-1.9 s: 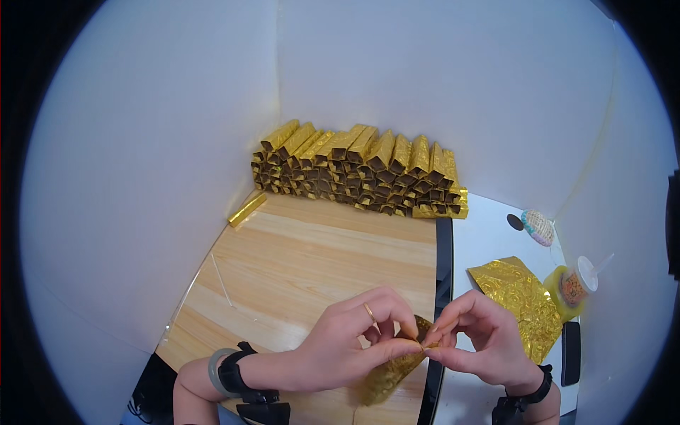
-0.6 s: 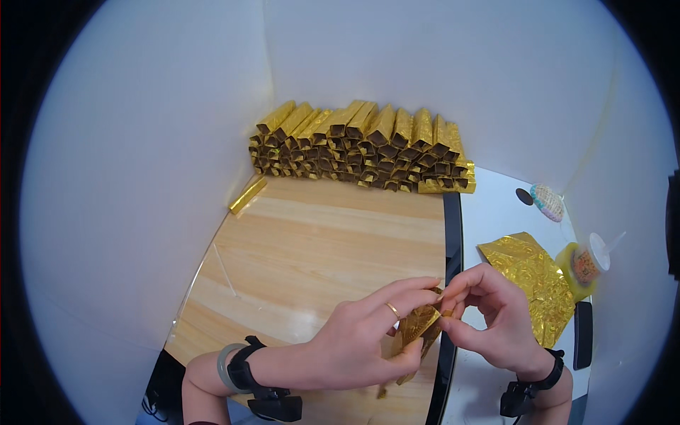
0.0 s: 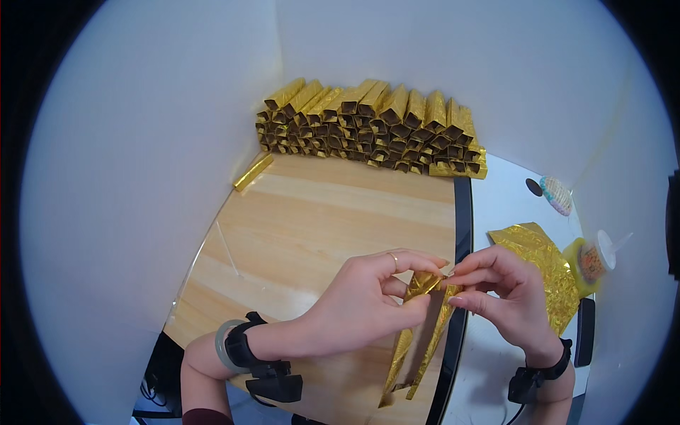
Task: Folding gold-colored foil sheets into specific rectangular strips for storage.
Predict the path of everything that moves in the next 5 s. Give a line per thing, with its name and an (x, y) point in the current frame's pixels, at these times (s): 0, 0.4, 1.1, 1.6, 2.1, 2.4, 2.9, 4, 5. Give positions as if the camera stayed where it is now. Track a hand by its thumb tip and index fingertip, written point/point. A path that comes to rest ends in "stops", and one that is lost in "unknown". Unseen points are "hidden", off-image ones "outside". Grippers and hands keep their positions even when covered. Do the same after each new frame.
folded gold foil tube: (419, 335) (414, 344) (422, 341) (421, 354) (420, 356) (422, 358) (424, 361) (453, 223) (406, 361)
left hand: (421, 307)/(438, 272) (427, 312)/(442, 277) (433, 309)/(441, 300) (434, 316)/(437, 309) (431, 324)/(431, 317) (433, 330)/(431, 325) (424, 341)/(429, 333) (367, 220)/(362, 219) (433, 367)/(451, 323)
right hand: (453, 299)/(454, 272) (452, 303)/(457, 278) (457, 307)/(468, 283) (456, 320)/(464, 299) (455, 324)/(460, 308) (454, 326)/(461, 310) (451, 329)/(458, 316) (504, 267)/(515, 239) (444, 359)/(433, 346)

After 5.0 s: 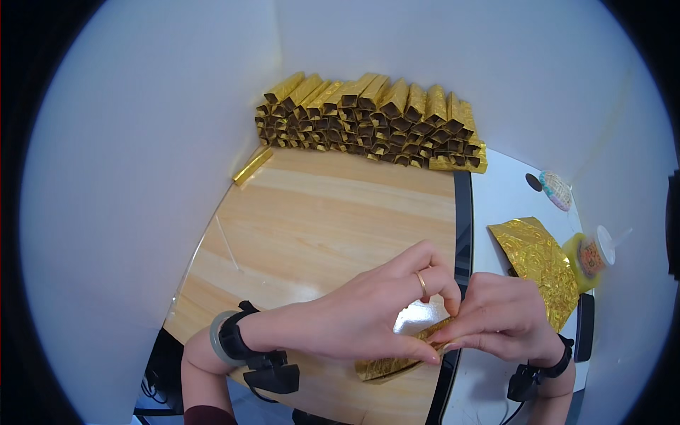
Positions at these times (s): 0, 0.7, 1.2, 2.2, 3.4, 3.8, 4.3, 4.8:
folded gold foil tube: (409, 354) (407, 382) (425, 386) (426, 387) (418, 391) (417, 393) (414, 393) (425, 390)
left hand: (436, 360)/(454, 315) (437, 376)/(466, 342) (443, 367)/(453, 327) (428, 358)/(433, 351) (421, 371)/(425, 363) (421, 371)/(418, 364) (422, 369)/(414, 362) (429, 358)/(422, 348)
right hand: (447, 352)/(436, 339) (448, 366)/(467, 336) (452, 370)/(478, 329) (452, 355)/(469, 327) (443, 369)/(455, 343) (441, 368)/(454, 341) (439, 369)/(450, 343) (440, 357)/(456, 332)

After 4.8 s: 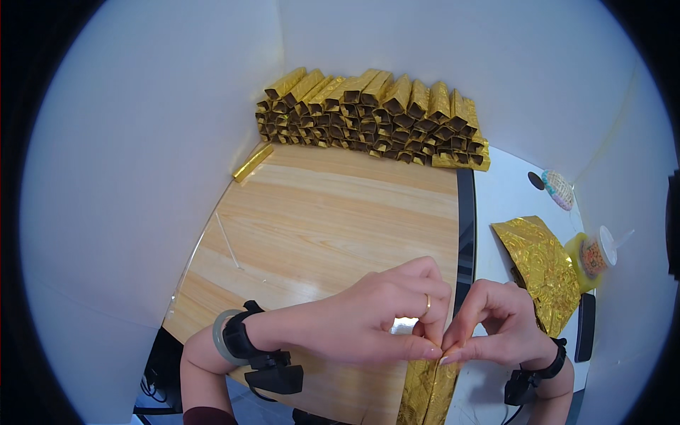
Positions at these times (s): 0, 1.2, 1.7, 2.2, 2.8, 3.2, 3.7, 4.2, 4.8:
folded gold foil tube: (428, 391) (425, 288) (438, 263) (451, 255) (429, 269) (430, 301) (428, 334) (422, 324) (437, 296)
left hand: (432, 359)/(426, 349) (427, 305)/(450, 294) (422, 279)/(442, 256) (419, 270)/(434, 250) (418, 274)/(441, 239) (428, 322)/(448, 281) (438, 346)/(455, 346) (445, 314)/(456, 286) (434, 315)/(460, 305)
right hand: (444, 357)/(460, 332) (451, 312)/(469, 299) (479, 276)/(485, 262) (505, 258)/(513, 252) (478, 278)/(476, 262) (503, 293)/(512, 270) (472, 334)/(478, 300) (470, 332)/(480, 316) (471, 324)/(486, 308)

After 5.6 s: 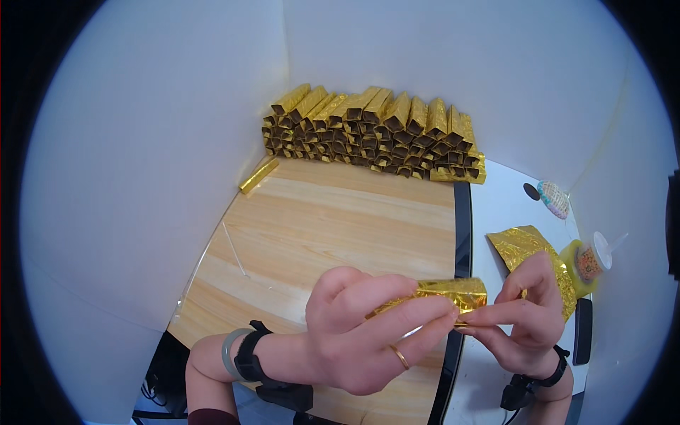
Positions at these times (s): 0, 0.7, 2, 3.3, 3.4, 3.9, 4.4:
folded gold foil tube: (425, 301) (451, 263) (428, 296) (269, 88) (282, 94) (283, 76) (283, 76)
left hand: (421, 324)/(447, 322) (399, 270)/(414, 261) (414, 330)/(432, 286) (271, 101)/(263, 92) (284, 104)/(274, 94) (293, 42)/(312, 55) unknown
right hand: (459, 329)/(467, 318) (526, 275)/(537, 258) (484, 322)/(513, 259) (454, 258)/(462, 219) (454, 259)/(461, 221) (505, 262)/(501, 240) unknown

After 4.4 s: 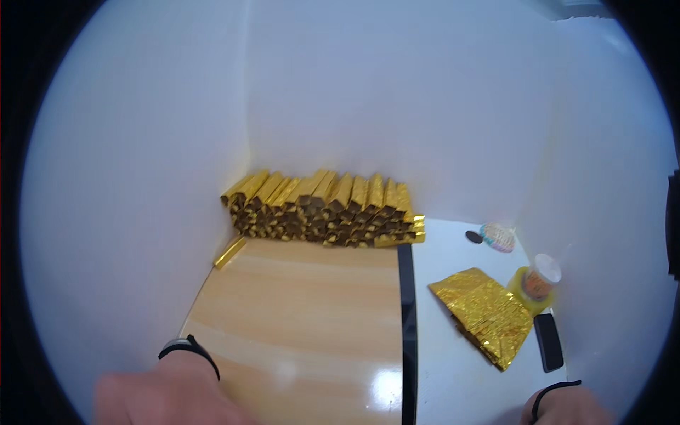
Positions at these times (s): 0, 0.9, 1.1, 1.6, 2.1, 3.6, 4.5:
gold foil sheet with paper backing: (486, 312) (486, 312) (467, 322) (474, 330) (476, 338) (325, 338) (332, 336)

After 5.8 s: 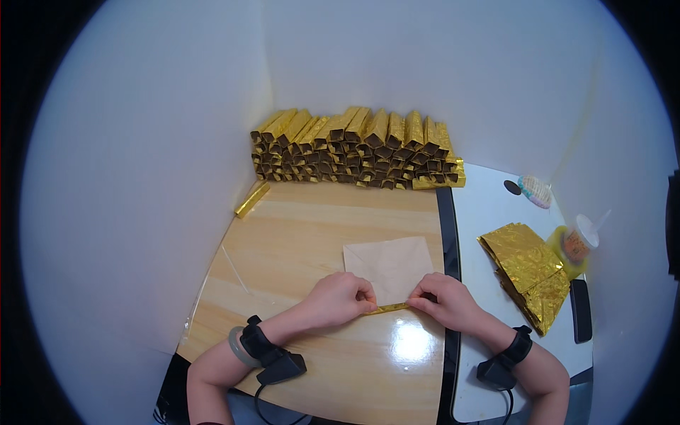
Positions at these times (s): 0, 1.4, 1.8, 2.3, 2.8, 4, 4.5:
left hand: (373, 309)/(369, 305) (374, 314)/(400, 306) (370, 320)/(394, 298) (372, 319)/(381, 272) (367, 322)/(390, 314) unknown
right hand: (409, 305)/(416, 303) (430, 291)/(432, 284) (402, 362)/(415, 296) (389, 371)/(393, 305) (429, 349)/(426, 290) (415, 360)/(418, 294) (433, 344)/(434, 283)

